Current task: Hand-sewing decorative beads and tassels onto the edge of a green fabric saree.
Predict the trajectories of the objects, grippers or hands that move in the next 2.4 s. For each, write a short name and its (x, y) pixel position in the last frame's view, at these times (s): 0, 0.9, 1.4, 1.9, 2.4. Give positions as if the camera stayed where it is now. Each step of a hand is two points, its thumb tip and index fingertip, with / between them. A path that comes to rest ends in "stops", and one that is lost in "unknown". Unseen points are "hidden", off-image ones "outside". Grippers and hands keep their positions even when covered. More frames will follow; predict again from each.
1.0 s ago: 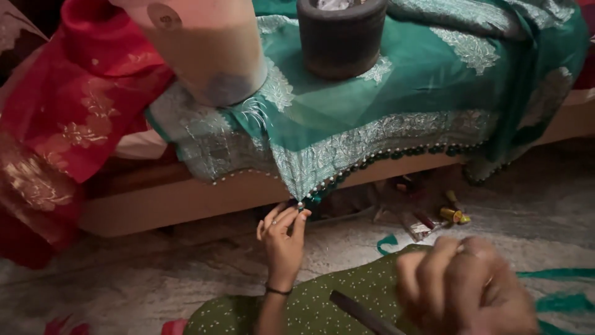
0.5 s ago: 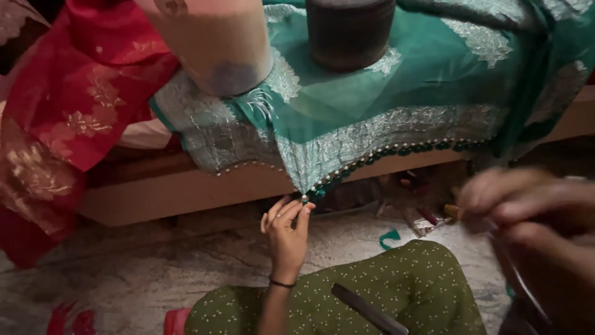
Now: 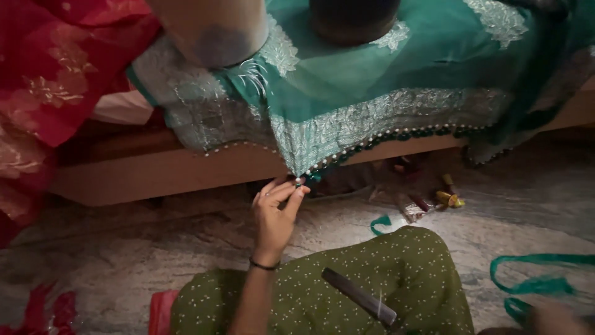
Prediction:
needle with thin thread: (397, 192) (303, 168) (300, 181) (297, 194) hidden
left hand: (301, 191)/(303, 188) (300, 197)/(299, 191) (297, 195)/(291, 198) (289, 197)/(294, 198) (284, 200)/(282, 195)

